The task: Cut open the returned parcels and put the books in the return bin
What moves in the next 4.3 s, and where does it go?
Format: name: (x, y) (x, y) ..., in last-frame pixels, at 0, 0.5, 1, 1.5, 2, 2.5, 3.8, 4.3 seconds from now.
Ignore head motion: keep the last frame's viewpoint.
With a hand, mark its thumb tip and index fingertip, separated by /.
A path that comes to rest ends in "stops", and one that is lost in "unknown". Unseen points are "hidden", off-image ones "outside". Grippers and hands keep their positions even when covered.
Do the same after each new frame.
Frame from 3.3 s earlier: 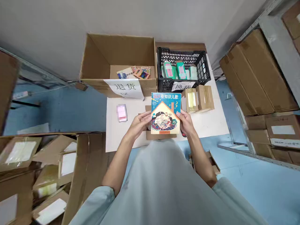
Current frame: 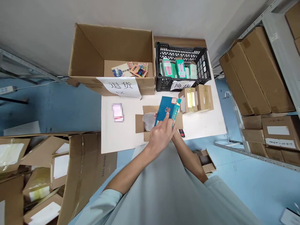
blue children's book: (167, 111) (157, 112) (143, 113) (150, 104) (140, 69) stops
open cardboard box with white wrapping: (151, 123) (151, 123) (151, 123) (151, 123) (151, 123) (157, 123) (224, 166) (231, 169)
left hand: (174, 125)/(173, 124) (150, 114)/(148, 108) (148, 115)/(149, 112) (136, 106)/(136, 102) (118, 83)/(118, 78) (136, 124)/(140, 128) (216, 159)/(214, 152) (213, 150)/(210, 147)

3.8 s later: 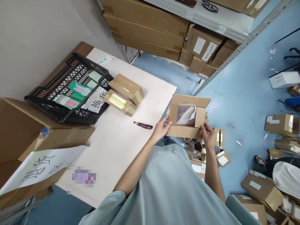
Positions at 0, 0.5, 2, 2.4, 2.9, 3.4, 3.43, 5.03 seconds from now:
open cardboard box with white wrapping: (187, 117) (198, 110) hidden hidden hidden hidden hidden hidden
small narrow taped parcel: (120, 103) (120, 103) (109, 138) (118, 149) (116, 149) (122, 147) (122, 147) (123, 150)
left hand: (173, 122)/(171, 117) (169, 117)/(168, 116) (105, 167)/(102, 163) (120, 165)/(111, 160) (116, 163)/(111, 158) (115, 158)/(119, 158) (115, 159)/(119, 158) (115, 163)/(119, 163)
right hand: (202, 125)/(203, 122) (196, 113)/(195, 113) (124, 140)/(118, 134) (131, 145)/(121, 135) (124, 146)/(127, 136) (122, 136)/(129, 137) (123, 136)/(129, 136) unknown

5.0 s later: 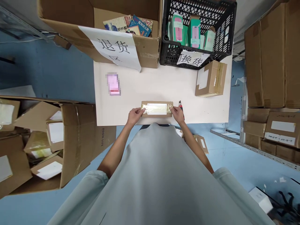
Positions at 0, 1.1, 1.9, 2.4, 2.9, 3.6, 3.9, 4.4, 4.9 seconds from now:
small narrow taped parcel: (157, 109) (157, 105) (156, 103) (155, 105) (162, 104) (157, 106) (153, 106) (144, 106) (156, 108)
left hand: (144, 109)/(142, 110) (144, 106)/(145, 109) (144, 114)/(144, 108) (142, 105)/(141, 103) (151, 108)/(152, 103) (146, 107)/(143, 105) (141, 107)/(137, 106) (129, 110)/(125, 110) (146, 114)/(140, 112)

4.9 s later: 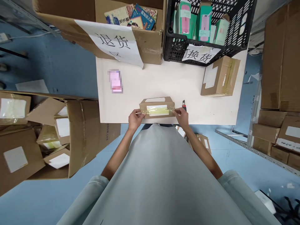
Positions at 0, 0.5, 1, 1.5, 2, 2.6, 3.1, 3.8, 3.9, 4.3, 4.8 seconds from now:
small narrow taped parcel: (157, 108) (158, 109) (157, 107) (162, 105) (162, 105) (162, 105) (162, 105) (152, 109) (151, 109) (149, 111) (148, 111)
larger taped parcel: (220, 77) (220, 77) (220, 77) (220, 77) (218, 78) (201, 77) (200, 72) stops
red and black utility knife: (184, 108) (184, 108) (184, 108) (184, 108) (184, 108) (184, 108) (185, 108) (163, 102) (153, 106) (145, 110) (142, 110)
left hand: (147, 113)/(142, 111) (147, 115)/(142, 113) (144, 107)/(142, 104) (156, 96)/(155, 90) unknown
right hand: (173, 109)/(175, 112) (173, 112)/(175, 114) (179, 107)/(179, 109) (208, 101)/(214, 102) (222, 89)/(227, 90) (202, 90)/(208, 90) (182, 112)/(186, 107) (169, 105)/(168, 101) (160, 108)/(159, 104) (152, 110)/(151, 107) (152, 109)/(151, 107)

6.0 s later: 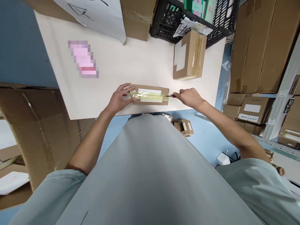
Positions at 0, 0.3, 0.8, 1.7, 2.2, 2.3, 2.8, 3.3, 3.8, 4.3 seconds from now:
small narrow taped parcel: (150, 95) (152, 96) (157, 96) (178, 90) (160, 89) (159, 89) (158, 92) (156, 91) (155, 92) (157, 94)
red and black utility knife: (175, 96) (177, 97) (180, 98) (190, 93) (177, 92) (176, 92) (157, 103) (150, 104) (146, 102) (150, 108)
left hand: (138, 99)/(136, 87) (138, 100)/(135, 88) (141, 100)/(139, 87) (160, 103)/(164, 79) (154, 107)/(143, 82) (154, 103)/(144, 83) (150, 89)/(146, 87) (147, 89)/(147, 87) stops
right hand: (178, 96)/(175, 95) (181, 96)/(176, 96) (177, 98)/(173, 96) (184, 95)/(179, 91) (171, 95)/(170, 90) (171, 96)/(170, 91) (158, 108)/(157, 97) (154, 111)/(153, 99) (154, 118)/(150, 100) (156, 124)/(152, 108)

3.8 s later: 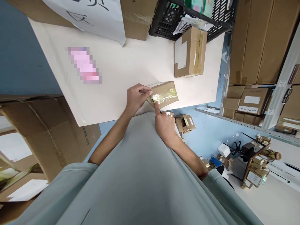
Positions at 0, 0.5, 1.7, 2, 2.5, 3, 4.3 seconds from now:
small narrow taped parcel: (162, 94) (163, 96) (164, 94) (163, 94) (162, 95) (162, 94) (151, 96)
red and black utility knife: (155, 106) (157, 110) (178, 99) (178, 99) hidden hidden hidden
left hand: (152, 92)/(152, 91) (152, 92)/(151, 91) (173, 100)/(171, 95) (172, 100)/(171, 96) (171, 103)/(171, 98) (171, 102)/(170, 98) (144, 104)/(135, 96)
right hand: (162, 119)/(157, 102) (164, 124)/(158, 109) (181, 102)/(177, 93) (181, 102)/(177, 93) (181, 108)/(178, 95) (181, 113)/(177, 99) unknown

